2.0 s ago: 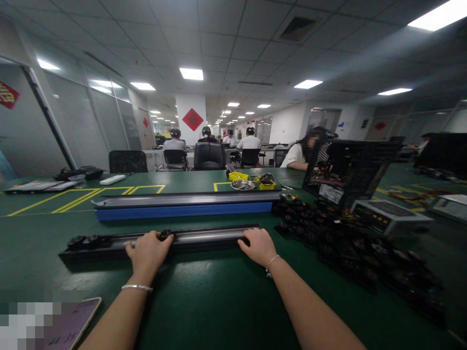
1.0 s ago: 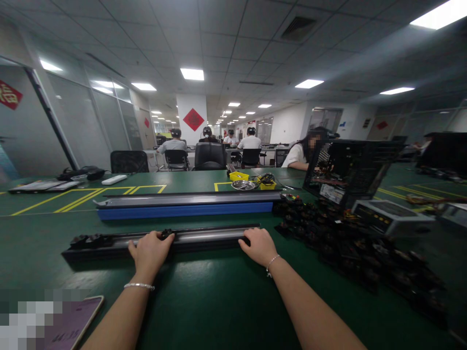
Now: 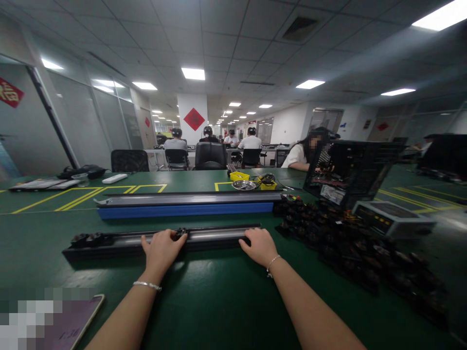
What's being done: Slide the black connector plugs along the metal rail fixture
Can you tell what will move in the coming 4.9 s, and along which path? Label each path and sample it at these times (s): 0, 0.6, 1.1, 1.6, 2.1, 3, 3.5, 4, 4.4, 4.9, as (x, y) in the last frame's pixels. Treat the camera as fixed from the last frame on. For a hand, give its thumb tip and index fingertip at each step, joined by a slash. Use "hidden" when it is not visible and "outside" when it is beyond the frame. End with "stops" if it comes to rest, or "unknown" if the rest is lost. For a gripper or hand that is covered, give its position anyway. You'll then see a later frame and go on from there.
black connector plug: (180, 233) (184, 234) (190, 233) (194, 233) (193, 233) (197, 233) (199, 233) (199, 233) (201, 233) (208, 232)
left hand: (185, 234)/(177, 237) (178, 238)/(179, 236) (181, 238)/(185, 235) (184, 239)/(188, 235) (185, 239)/(188, 238) (187, 239)/(191, 238) (189, 240)/(193, 237) (191, 239)/(193, 235) (193, 239)/(196, 236) (199, 244)/(203, 236)

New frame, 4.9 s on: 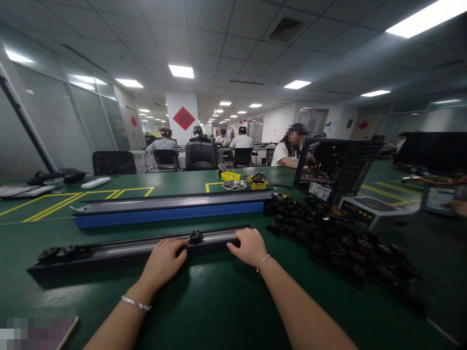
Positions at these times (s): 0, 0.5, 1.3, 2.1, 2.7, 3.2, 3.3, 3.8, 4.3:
black connector plug: (196, 236) (195, 236) (202, 237) (212, 237) (216, 237) (219, 236) (220, 236) (226, 235) (235, 233)
left hand: (186, 249)/(190, 241) (188, 250)/(190, 240) (191, 253)/(196, 240) (197, 259)/(204, 240) (199, 259)/(207, 240) (199, 257)/(207, 240) (199, 257)/(207, 240) (202, 252)/(206, 244) (202, 252)/(205, 244)
right hand: (229, 243)/(237, 244) (226, 243)/(237, 244) (226, 242)/(237, 246) (214, 245)/(219, 230) (210, 239)/(216, 234) (215, 239)/(219, 236) (217, 238)/(221, 236) (225, 237)/(228, 235) (234, 235)/(236, 234)

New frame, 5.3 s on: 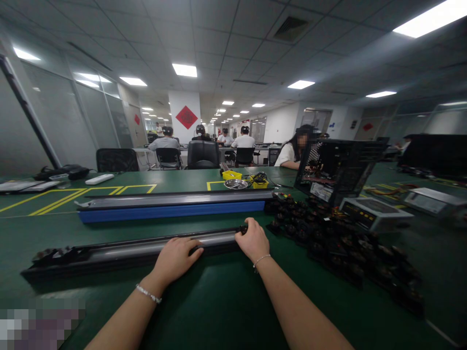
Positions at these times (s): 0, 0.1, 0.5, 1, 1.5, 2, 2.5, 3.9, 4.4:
black connector plug: (243, 229) (244, 230) (248, 228) (254, 227) (256, 227) (259, 226) (276, 221) hidden hidden
left hand: (203, 249)/(202, 246) (203, 249)/(201, 246) (203, 249)/(201, 247) (202, 249)/(200, 248) (202, 249)/(200, 248) (202, 249)/(200, 248) (202, 249)/(201, 248) (121, 233)/(89, 231) (104, 241)/(64, 247)
right hand: (242, 232)/(244, 223) (243, 232)/(245, 222) (247, 232)/(248, 220) (252, 231)/(251, 220) (253, 230)/(255, 220) (256, 231)/(256, 221) (274, 224)/(273, 216) (232, 234)/(231, 227) (228, 246)/(232, 227)

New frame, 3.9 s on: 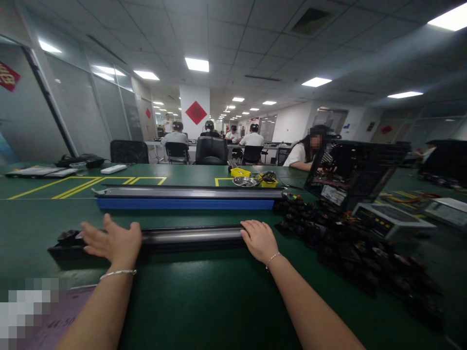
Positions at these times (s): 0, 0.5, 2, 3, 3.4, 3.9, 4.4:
black connector plug: hidden hidden (114, 232) (133, 230) (142, 229) (158, 229) (164, 228)
left hand: (137, 221)/(108, 217) (121, 227)/(86, 230) (125, 231)/(107, 230) (139, 225)/(128, 227) (150, 225)/(138, 223) (164, 225)/(152, 221) (171, 224)/(159, 221)
right hand: (242, 230)/(240, 223) (237, 241)/(241, 223) stops

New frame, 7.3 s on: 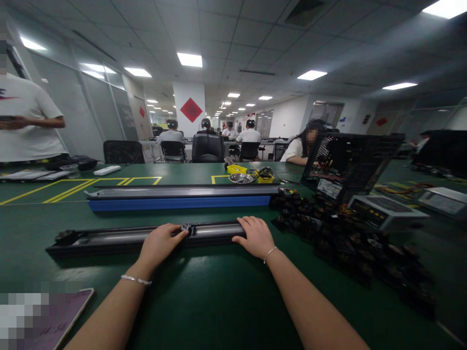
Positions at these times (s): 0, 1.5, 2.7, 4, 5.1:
black connector plug: (188, 229) (210, 229) (220, 226) (238, 224) (259, 220)
left hand: (186, 231)/(183, 229) (204, 243)/(207, 229) (206, 247)/(212, 229) stops

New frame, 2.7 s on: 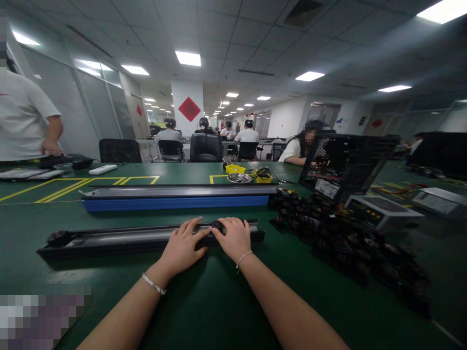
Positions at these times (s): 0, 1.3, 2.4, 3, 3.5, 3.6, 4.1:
black connector plug: (218, 227) (236, 225) (257, 221) (261, 221) (288, 210) (302, 210) (305, 209)
right hand: (214, 228)/(218, 222) (235, 226)/(236, 225) (254, 224)/(256, 216) (260, 224)/(258, 218) (288, 215)/(289, 205) (300, 215)/(301, 206) (302, 216)/(298, 210)

